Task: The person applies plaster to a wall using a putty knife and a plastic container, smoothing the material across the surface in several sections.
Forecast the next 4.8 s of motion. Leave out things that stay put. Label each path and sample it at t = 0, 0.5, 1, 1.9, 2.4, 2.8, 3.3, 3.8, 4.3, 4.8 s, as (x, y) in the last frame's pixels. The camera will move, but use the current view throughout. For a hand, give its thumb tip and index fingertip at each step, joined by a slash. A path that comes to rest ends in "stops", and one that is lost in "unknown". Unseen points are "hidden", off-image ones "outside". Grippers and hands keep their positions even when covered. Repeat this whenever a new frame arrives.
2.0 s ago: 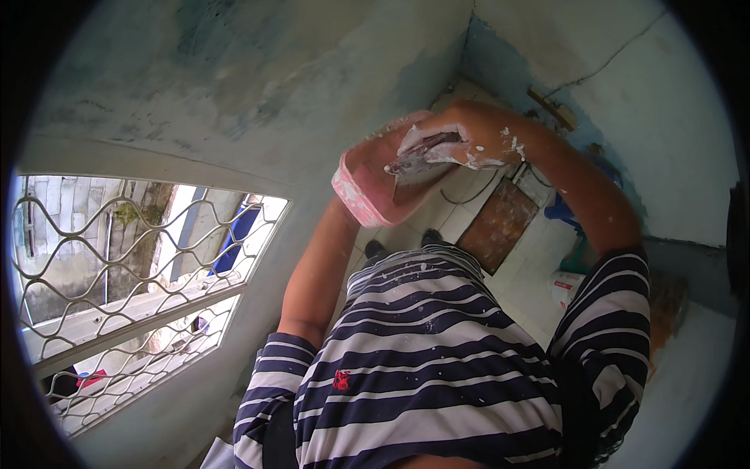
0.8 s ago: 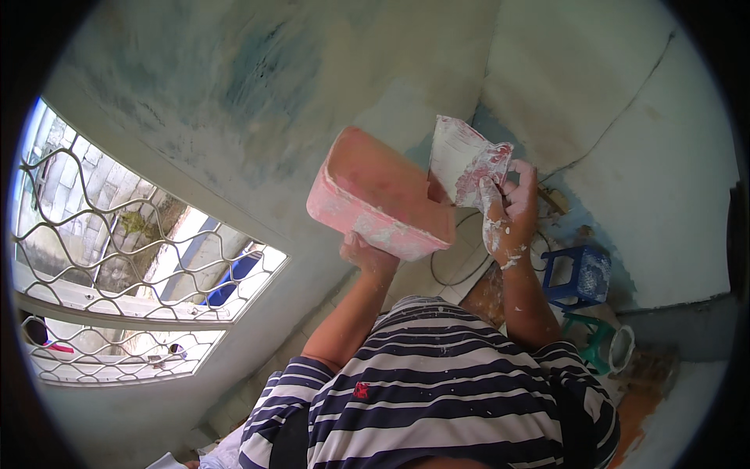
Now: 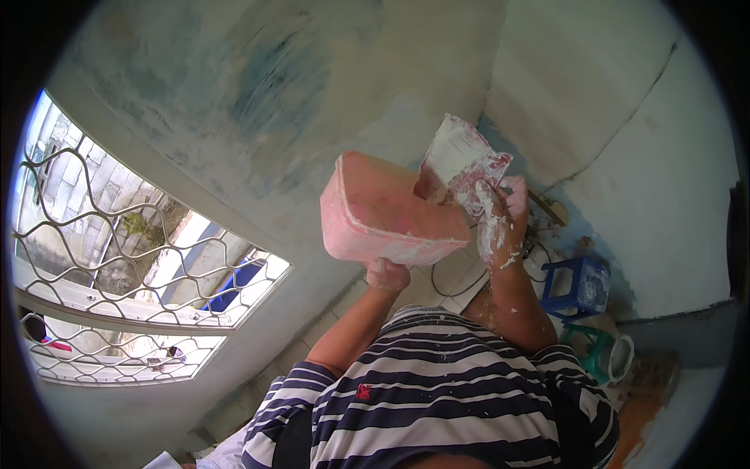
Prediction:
pink plastic container: (390, 212) (397, 220) (387, 225) (317, 244) (277, 253) (252, 276) (256, 285) (256, 287) (260, 284) (274, 277)
plaster-covered red putty knife: (462, 165) (451, 162) (429, 171) (342, 152) (318, 8) (291, 51) (357, 43) (379, 30) (387, 48) (384, 56)
left hand: (383, 246)/(391, 221) (375, 259)/(383, 226) (375, 270)/(361, 233) (294, 269)/(300, 240) (254, 274)/(266, 248) (229, 296)/(240, 274) (232, 305)/(246, 285) (236, 309)/(246, 287) (240, 309)/(247, 283) (257, 300)/(255, 281)
right hand: (482, 185)/(494, 176) (473, 179)/(482, 174) (449, 187)/(452, 181) (361, 163)/(359, 141) (310, 30)/(313, 14) (293, 88)/(293, 68) (358, 60)/(347, 51) (379, 42)/(374, 35) (383, 58)/(375, 54) (375, 65)/(379, 58)

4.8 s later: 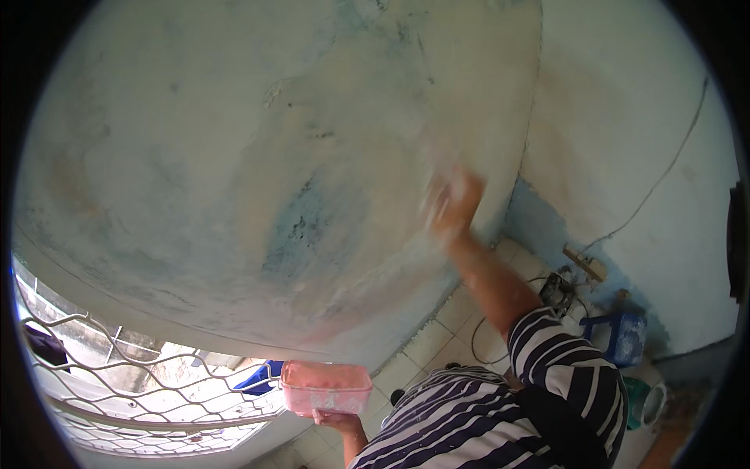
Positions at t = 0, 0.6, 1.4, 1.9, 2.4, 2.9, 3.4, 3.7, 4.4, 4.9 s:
pink plastic container: (326, 389) (332, 396) (334, 390) (311, 402) (302, 402) (297, 406) (294, 413) (295, 406) (298, 407) (304, 404)
plaster-covered red putty knife: (441, 166) (481, 119) (378, 163) (497, 99) (297, 305) (362, 241) (487, 74) (274, 302) (325, 186) (467, 39)
left hand: (311, 414)/(305, 390) (319, 421)/(309, 393) (320, 414)/(312, 388) (296, 425)/(288, 389) (281, 425)/(287, 388) (275, 422)/(285, 392) (275, 429)/(283, 398) (274, 424)/(284, 391) (277, 425)/(286, 393) (283, 423)/(291, 390)
right hand: (430, 181)/(434, 169) (461, 147)/(443, 139) (378, 206)/(375, 185) (507, 108)/(499, 97) (324, 339)/(307, 320) (364, 264)/(362, 242) (485, 89)/(475, 75) (290, 326)/(269, 312) (330, 218)/(320, 186) (462, 59)/(461, 39)

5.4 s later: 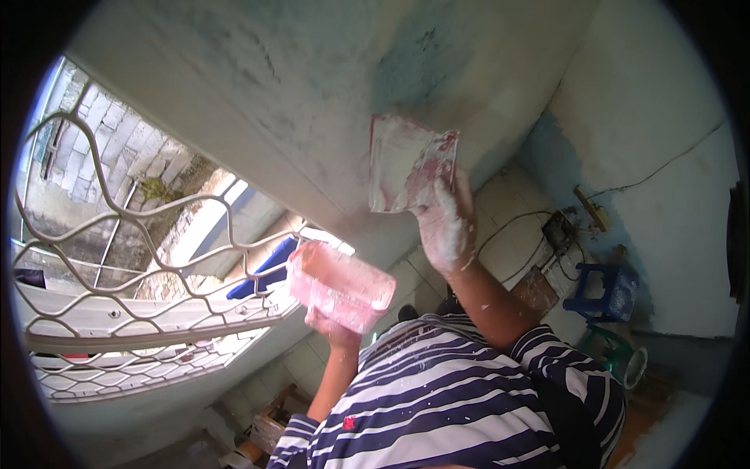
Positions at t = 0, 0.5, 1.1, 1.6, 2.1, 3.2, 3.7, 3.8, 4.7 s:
pink plastic container: (340, 287) (360, 250) (366, 230) (378, 221) (400, 239) (352, 284) (346, 292) (343, 298) (334, 306)
plaster-covered red putty knife: (410, 164) (466, 240) (405, 228) (412, 235) (428, 255) (418, 152) (434, 139) (496, 76) (440, 177)
left hand: (308, 304)/(320, 272) (314, 282)/(331, 236) (334, 258)/(346, 202) (347, 248)/(364, 205) (369, 230)/(390, 217) (319, 284)/(338, 266) (311, 296)/(330, 277) (309, 302)/(329, 284) (304, 312)/(321, 291)
right hand: (443, 178)/(437, 164) (496, 272)/(513, 239) (430, 245)/(425, 207) (422, 253)/(414, 229) (442, 257)/(434, 235) (414, 188)/(416, 162) (435, 173)/(432, 157) (480, 109)/(472, 91) (443, 192)/(442, 168)

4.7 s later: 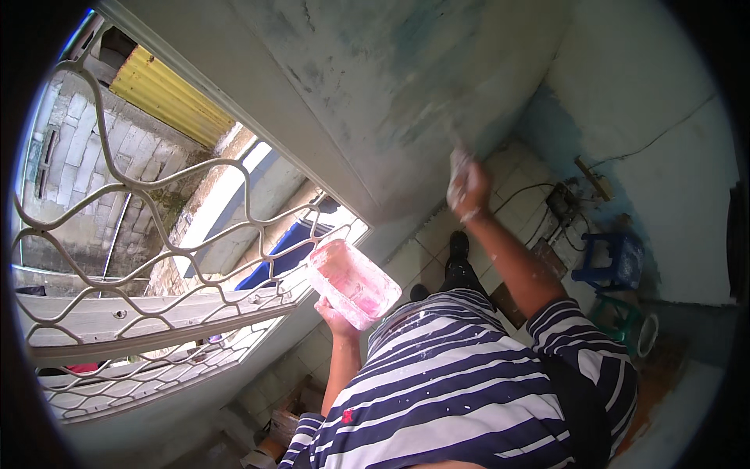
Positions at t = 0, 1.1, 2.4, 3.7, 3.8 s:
pink plastic container: (353, 284) (353, 283) (358, 271) (377, 255) (381, 253)
plaster-covered red putty knife: (456, 143) (511, 74) (368, 151) (409, 126) (449, 96)
left hand: (322, 292)/(338, 270) (326, 288)/(339, 268) (331, 279)/(344, 257) (349, 262)/(360, 238) (353, 265)/(363, 240)
right hand: (459, 158)/(458, 134) (495, 83)/(492, 68) (380, 188)/(364, 161) (440, 149)/(435, 122) (467, 116)/(465, 92)

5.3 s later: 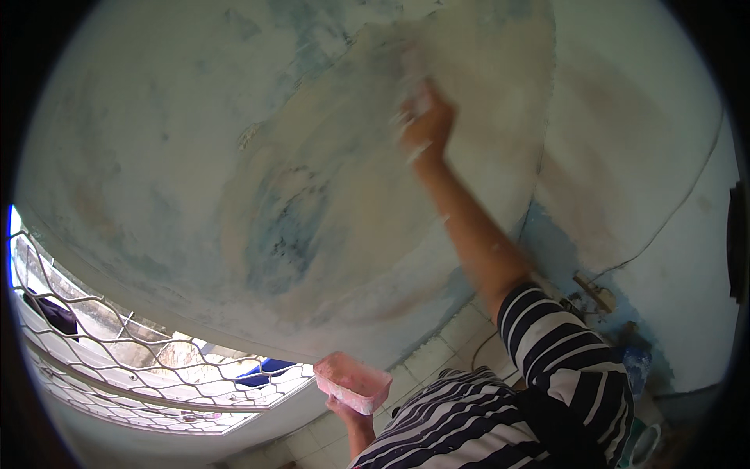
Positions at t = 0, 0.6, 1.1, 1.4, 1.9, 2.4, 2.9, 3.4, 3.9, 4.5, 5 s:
pink plastic container: (352, 382) (331, 385) (305, 403) (297, 404) (329, 390) (326, 375) (337, 372) (319, 361) (304, 362) (305, 364) (320, 364)
plaster-covered red putty knife: (414, 74) (409, 140) (335, 305) (295, 316) (345, 356) (332, 400) (400, 373) (334, 371) (287, 363) (278, 381) (302, 386)
left hand: (329, 392)/(338, 369) (305, 392)/(316, 373) (284, 403)/(298, 389) (274, 404)/(288, 391) (302, 380)/(322, 373) (337, 392)/(334, 369) (307, 352)/(334, 346) (298, 366)/(309, 348) (301, 375)/(312, 356) (289, 359)/(309, 346) (292, 353)/(316, 342)
right hand: (407, 108)/(404, 95) (385, 195)/(382, 166) (332, 331)/(321, 314) (304, 334)/(290, 319) (355, 378)/(357, 360) (356, 417)/(343, 412) (421, 400)/(431, 379) (352, 385)/(358, 365) (299, 385)/(296, 368) (295, 397)/(293, 378) (321, 397)/(328, 378)

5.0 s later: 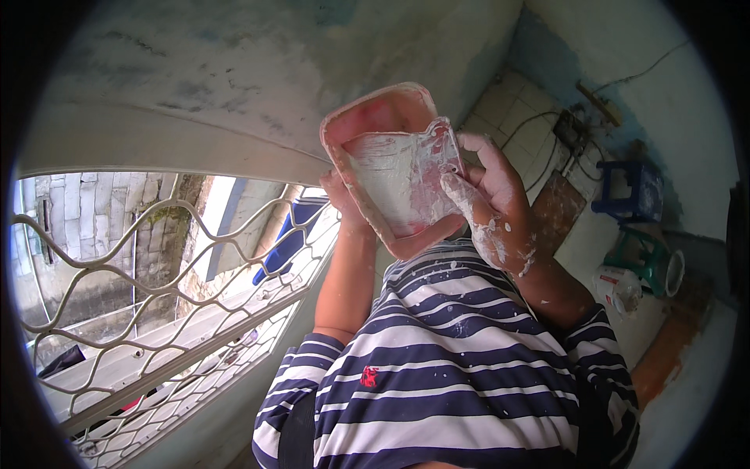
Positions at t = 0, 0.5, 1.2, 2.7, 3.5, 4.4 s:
pink plastic container: (387, 164) (395, 183) (355, 242) (344, 237) (343, 246) (345, 260)
plaster-covered red putty knife: (404, 178) (461, 143) (277, 89) outside outside (420, 12)
left hand: (342, 162)/(369, 138) (356, 175)/(376, 164) (318, 256)/(333, 228) (309, 255)/(323, 226) (311, 260)/(323, 231) (312, 271)/(326, 241)
right hand: (450, 176)/(444, 145) (505, 141)/(491, 116) (323, 104)/(290, 65) outside outside (415, 53)/(399, 34)

